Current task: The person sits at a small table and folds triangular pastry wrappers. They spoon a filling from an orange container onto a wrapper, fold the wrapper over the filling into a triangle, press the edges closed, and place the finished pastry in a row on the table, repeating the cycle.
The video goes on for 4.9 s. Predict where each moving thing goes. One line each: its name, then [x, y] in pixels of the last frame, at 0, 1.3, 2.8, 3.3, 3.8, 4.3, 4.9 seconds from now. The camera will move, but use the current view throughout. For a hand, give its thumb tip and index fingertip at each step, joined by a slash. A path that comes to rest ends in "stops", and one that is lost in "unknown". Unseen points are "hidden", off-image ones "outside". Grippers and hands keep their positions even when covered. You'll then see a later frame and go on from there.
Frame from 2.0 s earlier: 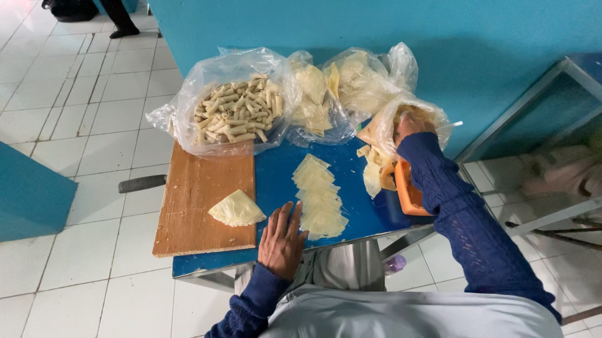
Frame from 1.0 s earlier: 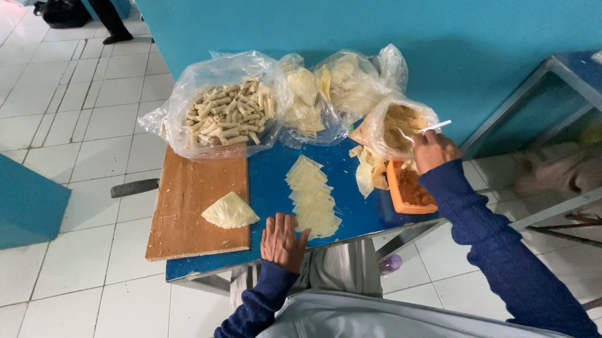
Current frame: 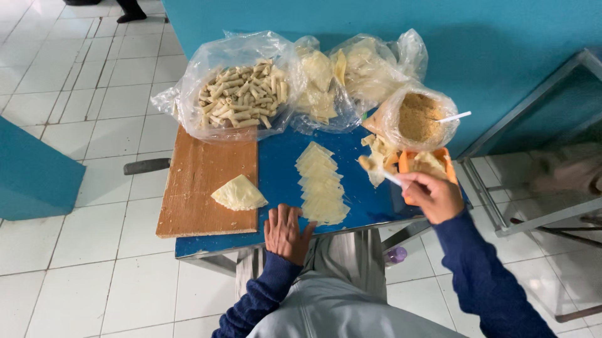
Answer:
white plastic spoon: [382, 172] [424, 131] [417, 136] stops
left hand: [314, 224]/[300, 214] [323, 228]/[318, 214] [319, 219]/[318, 214] [318, 222]/[320, 219] [322, 224]/[321, 211] [321, 221]/[322, 215] [321, 214]/[322, 211]
right hand: [406, 186]/[398, 177] [438, 144]/[437, 137] [347, 215]/[346, 212] [345, 213]/[338, 195] [338, 222]/[336, 205] [333, 208]/[333, 204] [331, 216]/[332, 209]

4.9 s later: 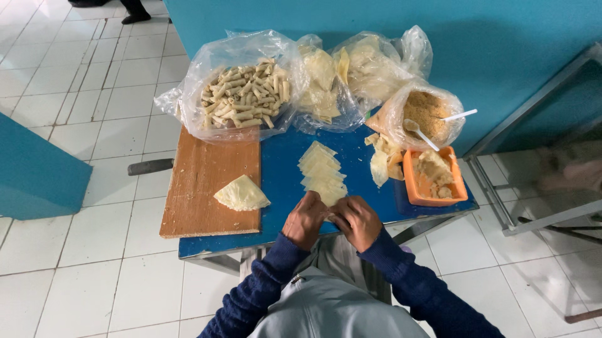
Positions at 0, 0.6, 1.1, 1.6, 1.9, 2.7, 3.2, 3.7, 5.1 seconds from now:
white plastic spoon: [421, 134] [421, 134] [421, 134] [421, 134] [421, 134] [421, 134] [420, 133] [419, 132] [416, 151]
thin pastry wrapper: [328, 212] [328, 209] [328, 209] [327, 205] [330, 195] [325, 152] hidden hidden hidden
left hand: [324, 214]/[326, 211] [324, 212]/[325, 207] [324, 210]/[323, 206] [323, 209]/[323, 202] [321, 226]/[323, 210] [331, 220]/[325, 213] [319, 212]/[317, 203] [314, 215]/[307, 208] [311, 217]/[306, 203]
right hand: [335, 216]/[336, 208] [331, 211]/[334, 207] [333, 211]/[335, 204] [338, 208]/[333, 199] [342, 204]/[325, 187] [322, 147]/[316, 126] [396, 107]/[403, 103] [428, 143]/[431, 135] [436, 169]/[434, 159]

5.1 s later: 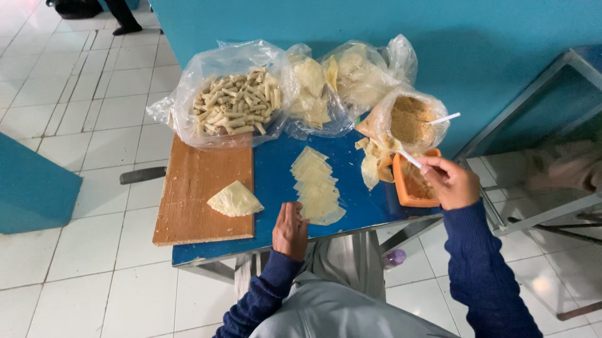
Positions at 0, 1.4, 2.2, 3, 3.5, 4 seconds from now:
white plastic spoon: [405, 154] [413, 136] [405, 142] stops
left hand: [305, 222]/[299, 208] [318, 221]/[314, 211] [315, 224]/[315, 218] [318, 225]/[317, 214] [315, 212]/[318, 209] [315, 210]/[314, 209]
right hand: [425, 171]/[423, 162] [429, 152]/[427, 142] [341, 225]/[340, 208] [333, 217]/[327, 207] [329, 207]/[327, 203] [325, 212]/[328, 201]

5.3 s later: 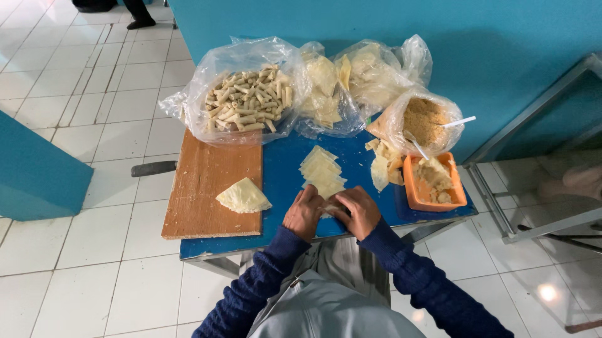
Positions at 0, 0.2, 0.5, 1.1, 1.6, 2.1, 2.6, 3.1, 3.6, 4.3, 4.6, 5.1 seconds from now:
white plastic spoon: [417, 145] [417, 145] [417, 145] [417, 145] [417, 145] [417, 145] [420, 140] [425, 144] [418, 141] [346, 195] [341, 201] [340, 203]
thin pastry wrapper: [326, 207] [325, 206] [331, 201] [320, 186] [304, 122] hidden hidden hidden hidden hidden hidden hidden
left hand: [322, 210]/[322, 204] [323, 210]/[322, 202] [324, 228]/[322, 209] [332, 235]/[330, 211] [333, 233]/[331, 209] [326, 227]/[325, 216] [315, 213]/[307, 210] [313, 211]/[309, 210] [312, 212]/[312, 206] [313, 212]/[308, 196] [313, 212]/[307, 195] [317, 207]/[312, 193]
right hand: [335, 209]/[335, 196] [334, 206]/[333, 199] [339, 206]/[339, 191] [329, 195]/[312, 178] [300, 122]/[303, 91] [421, 116]/[415, 107] [431, 147]/[434, 141] [439, 150]/[440, 147] [431, 146]/[432, 142] [367, 197]/[363, 193] [359, 200]/[357, 199] [364, 200]/[361, 201]

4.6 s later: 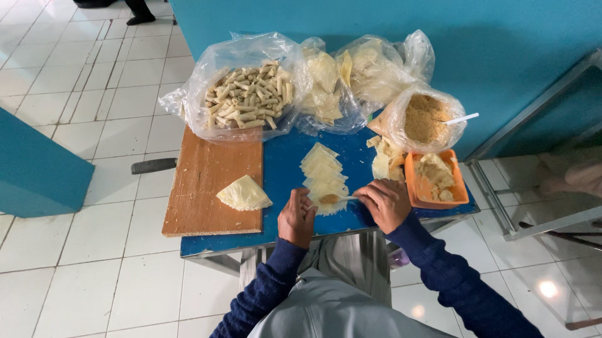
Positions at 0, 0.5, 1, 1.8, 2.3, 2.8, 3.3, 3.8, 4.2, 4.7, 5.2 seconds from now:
white plastic spoon: [341, 198] [341, 200] [433, 124] [424, 122] stops
left hand: [314, 209]/[307, 192] [318, 205]/[312, 190] [318, 210]/[313, 197] [316, 207]/[313, 195] [328, 217]/[320, 199] [321, 203]/[323, 204] [324, 203]/[322, 199] [323, 198]/[321, 194] [322, 201]/[320, 192] stops
right hand: [360, 197]/[358, 197] [365, 198]/[362, 198] [449, 135]/[448, 134] [347, 201]/[346, 198] [343, 204]/[340, 200] [334, 193]/[336, 191] [332, 201]/[332, 195] [330, 196]/[329, 191] [330, 195]/[330, 188] [331, 194]/[329, 189] [334, 191]/[333, 185]

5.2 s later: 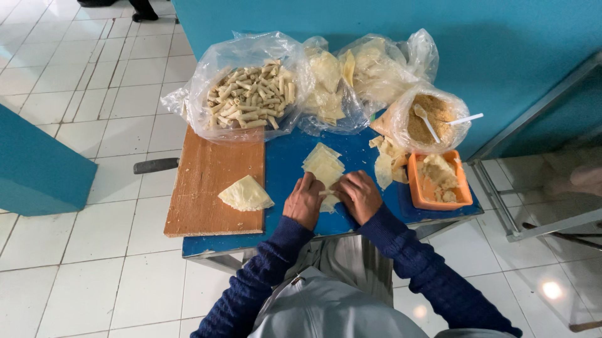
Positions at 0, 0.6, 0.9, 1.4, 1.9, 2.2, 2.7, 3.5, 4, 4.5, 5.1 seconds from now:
thin pastry wrapper: [326, 192] [330, 185] [331, 174] [328, 170] [334, 207] [334, 209] [337, 212] [334, 217] [334, 215] [333, 217] [338, 218]
left hand: [323, 198]/[322, 189] [319, 202]/[317, 187] [321, 216]/[322, 200] [323, 215]/[323, 199] [334, 211]/[333, 202] [335, 214]/[332, 206] [338, 218]/[339, 207] [341, 220]/[335, 212] [339, 220]/[333, 213] [340, 219]/[333, 213] [342, 224]/[334, 217]
right hand: [336, 191]/[335, 186] [342, 191]/[325, 182] [350, 178]/[324, 166] [330, 172]/[325, 156] [375, 198]/[374, 183] [422, 207]/[426, 196] [375, 224]/[369, 206] [363, 228]/[346, 210] [362, 225]/[350, 207] [362, 234]/[342, 209] [353, 223]/[357, 193]

